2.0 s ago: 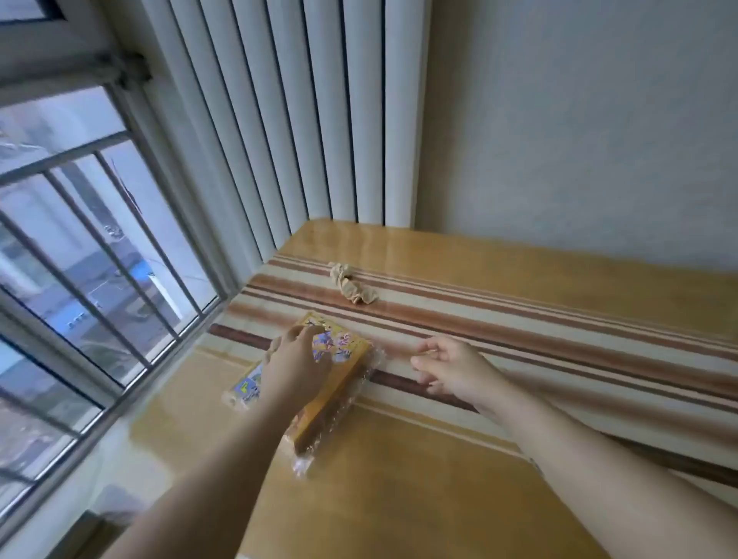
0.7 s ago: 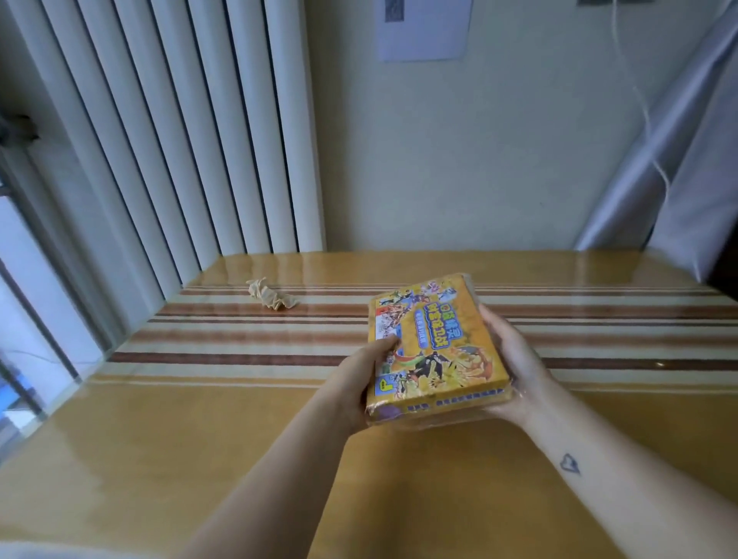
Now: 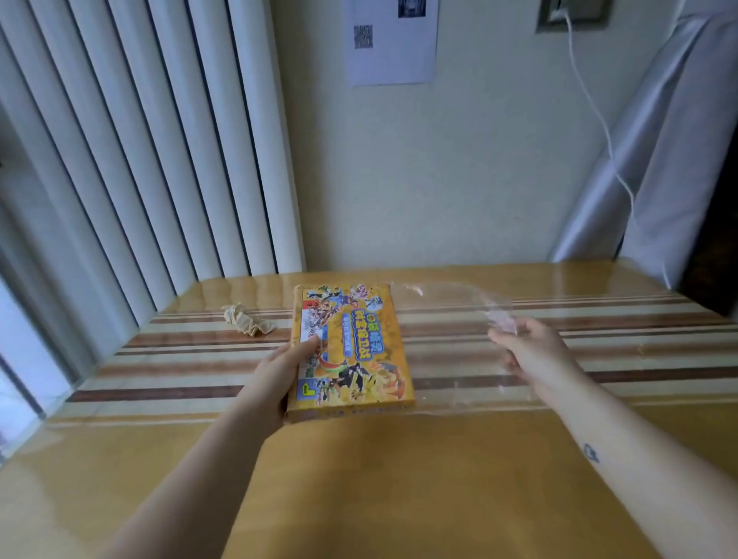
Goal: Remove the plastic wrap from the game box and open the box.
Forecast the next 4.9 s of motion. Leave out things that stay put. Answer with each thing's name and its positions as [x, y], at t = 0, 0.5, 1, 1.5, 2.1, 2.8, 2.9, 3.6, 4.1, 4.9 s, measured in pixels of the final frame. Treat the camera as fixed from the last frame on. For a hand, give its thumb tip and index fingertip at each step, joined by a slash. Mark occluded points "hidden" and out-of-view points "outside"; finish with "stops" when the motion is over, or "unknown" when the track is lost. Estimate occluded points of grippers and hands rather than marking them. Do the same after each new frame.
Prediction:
yellow game box: [349, 350] [333, 379] [339, 391] [344, 396] [362, 381] [372, 364] [379, 365] [399, 376] [451, 370] [325, 372]
clear plastic wrap: [427, 348] [403, 377] [403, 393] [399, 399] [392, 380] [400, 356] [405, 358] [390, 370] [330, 380] [128, 426]
left hand: [322, 340]/[330, 353] [289, 354]/[292, 387] [281, 358]/[288, 385] [302, 379]/[284, 415] [288, 362]/[287, 380] [303, 374]/[307, 385] [310, 370]/[314, 380] [310, 357]/[301, 385] [259, 369]/[254, 380] outside
right hand: [488, 333]/[492, 328] [471, 347]/[470, 353] [465, 359]/[453, 364] [451, 378]/[435, 384] [485, 366]/[441, 372] [443, 405]/[433, 396] [429, 389]/[425, 391] [426, 384]/[427, 395] [473, 363]/[463, 371] [358, 360]/[348, 372]

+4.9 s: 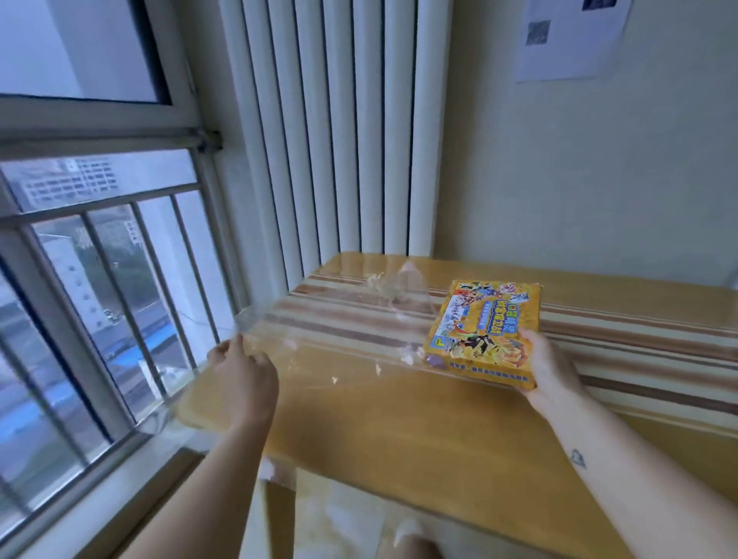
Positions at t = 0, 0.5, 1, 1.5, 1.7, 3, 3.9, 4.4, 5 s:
yellow game box: [485, 330] [467, 327] [455, 333] [454, 330] [461, 327] [548, 368] [571, 370] [580, 350] [576, 350]
clear plastic wrap: [329, 334] [283, 324] [283, 337] [318, 321] [333, 312] [344, 305] stops
left hand: [250, 357]/[236, 339] [275, 365]/[227, 367] [322, 357]/[289, 329] [353, 351]/[340, 344] [362, 343]/[344, 323] [490, 339]/[497, 355] [492, 351]/[485, 377] [503, 332]/[512, 352] [500, 339]/[514, 352]
right hand: [518, 327]/[509, 333] [498, 322]/[491, 330] [483, 327]/[472, 334] [482, 324]/[472, 333] [489, 322]/[478, 328] [611, 384]/[604, 382] [645, 364]/[625, 365] [652, 342]/[630, 344] [652, 335]/[631, 336]

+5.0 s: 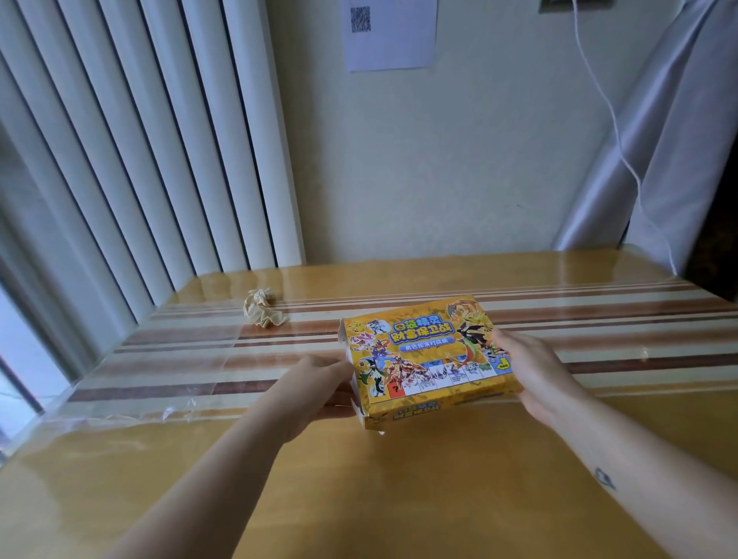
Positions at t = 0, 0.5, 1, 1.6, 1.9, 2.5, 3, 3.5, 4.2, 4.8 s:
yellow game box: [429, 358] [419, 343] [422, 373] [420, 383] [419, 380] [437, 368] [434, 367] [438, 368] [462, 361] [366, 322]
clear plastic tray: hidden hidden hidden hidden hidden hidden [327, 370] [321, 371] [321, 397] [153, 342]
colorful folding paper game board: hidden hidden hidden hidden hidden hidden hidden [333, 368] [327, 368] [167, 315]
left hand: [352, 369]/[369, 379] [335, 339]/[337, 330] [332, 373]/[350, 376] [336, 395]/[350, 396] [340, 393]/[350, 390] [347, 337]/[351, 346] [330, 357]/[340, 360] [323, 366]/[340, 374] [310, 379]/[313, 375] [135, 342]/[125, 339]
right hand: [490, 326]/[476, 327] [475, 368]/[466, 346] [477, 365]/[464, 351] [471, 364]/[465, 336] [475, 366]/[465, 342] [478, 371]/[462, 357] [488, 362]/[474, 344] [493, 356]/[479, 335] [515, 345]/[503, 324] [416, 328]/[417, 307]

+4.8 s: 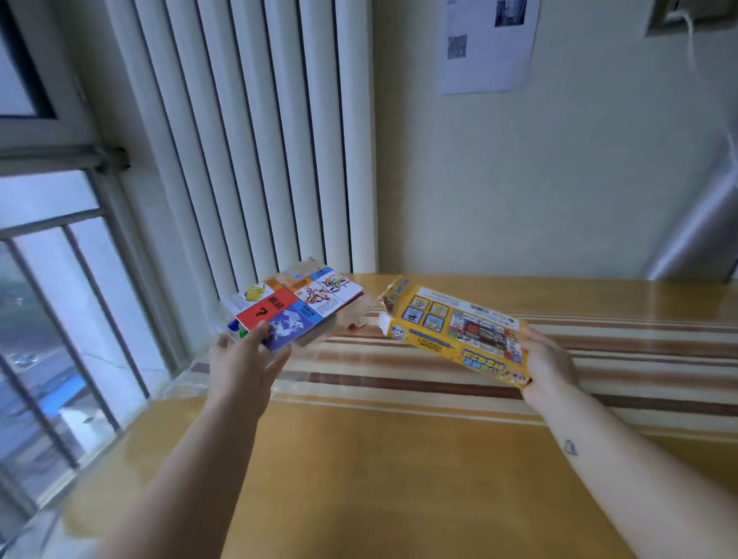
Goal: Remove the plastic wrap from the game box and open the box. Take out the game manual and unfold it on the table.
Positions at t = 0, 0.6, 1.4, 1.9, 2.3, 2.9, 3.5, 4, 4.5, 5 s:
yellow game box: [457, 332] [307, 341] [251, 360] stops
clear plastic tray: [302, 323] [143, 320] [340, 349] [561, 414] [546, 432] [524, 513] [573, 401] stops
colorful folding paper game board: [293, 303] [167, 303] [353, 327] [523, 380] [557, 362] [533, 369] [532, 314] [480, 281] [507, 250] [536, 253]
pale yellow manual booklet: hidden hidden hidden hidden [556, 438] [542, 476] stops
red card deck: hidden hidden hidden hidden [504, 400] [484, 447] stops
stack of purple play money: hidden hidden hidden hidden [514, 450] [516, 526] [516, 526] hidden hidden hidden
left hand: [270, 323]/[258, 320] [146, 327]/[122, 323] [318, 342]/[309, 336] [459, 368]/[466, 386] [455, 385]/[458, 400] [426, 459]/[417, 418] [513, 365]/[508, 285] [447, 259]/[458, 273] [500, 248]/[523, 260] [549, 267]/[533, 237]
right hand: [516, 342]/[516, 322] [351, 331]/[354, 320] [403, 305]/[390, 312] [557, 384]/[564, 383] [600, 363]/[595, 370] [567, 387]/[555, 377] [575, 304]/[581, 320] [551, 300]/[569, 285] [507, 289]/[507, 251] [550, 251]/[545, 274]

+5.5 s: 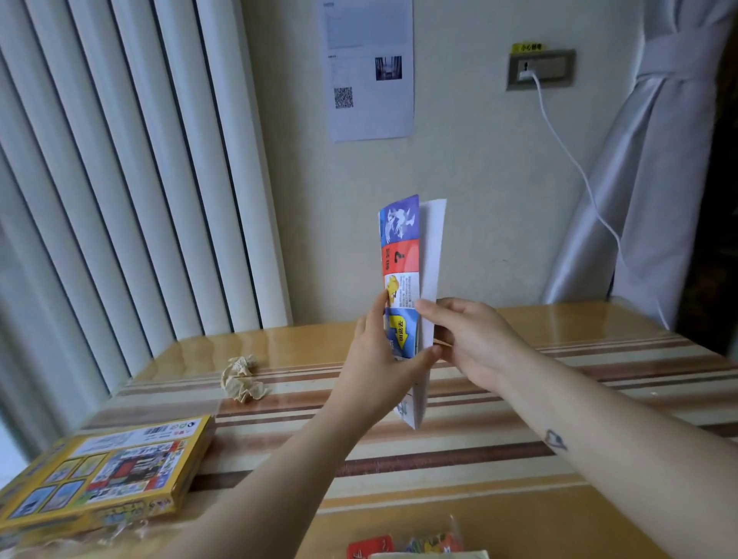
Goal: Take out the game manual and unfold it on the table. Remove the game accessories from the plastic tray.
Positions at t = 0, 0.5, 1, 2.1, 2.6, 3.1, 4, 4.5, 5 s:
colorful folding paper game board: [409, 302] [418, 273] [412, 306] [404, 339] [392, 418] [427, 421] [436, 416] stops
pale yellow manual booklet: [432, 556] [432, 556] [432, 556] [432, 556] [432, 556] [432, 556] outside [356, 441] [260, 459]
left hand: [442, 346]/[395, 283] [373, 328]/[345, 290] [434, 313]/[414, 277] [300, 317]/[322, 345] [322, 410]/[310, 410] [363, 399]/[333, 358] outside/[400, 512] [339, 433]/[342, 395] [252, 462]/[267, 425]
right hand: [415, 304]/[412, 311] [448, 261]/[455, 284] [425, 269]/[432, 300] [454, 366]/[443, 361] [430, 455]/[421, 442] [462, 475]/[455, 429] outside/[469, 541] [384, 403]/[377, 382] [385, 534]/[369, 524]

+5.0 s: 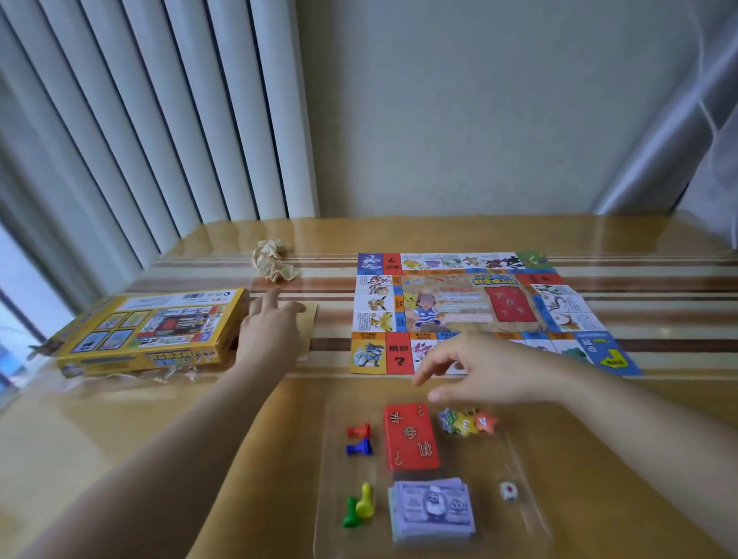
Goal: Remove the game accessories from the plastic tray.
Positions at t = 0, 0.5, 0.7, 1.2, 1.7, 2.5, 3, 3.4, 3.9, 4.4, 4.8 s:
clear plastic tray: [427, 478] [426, 479] [428, 477] [432, 481] [432, 480] [431, 478] [430, 478] [428, 480] [424, 491] [430, 497] [432, 504]
red card deck: [411, 437] [411, 437] [412, 452] [413, 454] [412, 452] [421, 453] [532, 388] [556, 431] [563, 426] hidden hidden
left hand: [288, 329]/[301, 300] [367, 442]/[383, 419] [359, 455]/[379, 416] [354, 454]/[368, 412] [360, 454]/[371, 417] [358, 451]/[375, 419] [411, 451]/[419, 428] [440, 516]/[447, 458] [369, 495]/[389, 460] [357, 501]/[380, 452] [354, 501]/[368, 448]
right hand: [423, 394]/[406, 386] [417, 420]/[361, 437] [408, 423]/[365, 436] [421, 438]/[356, 429] [410, 427]/[356, 430] [412, 414]/[388, 419] [524, 393]/[521, 365] [547, 426]/[543, 376] [433, 495]/[374, 495] [418, 480]/[367, 491] [397, 490]/[349, 497]

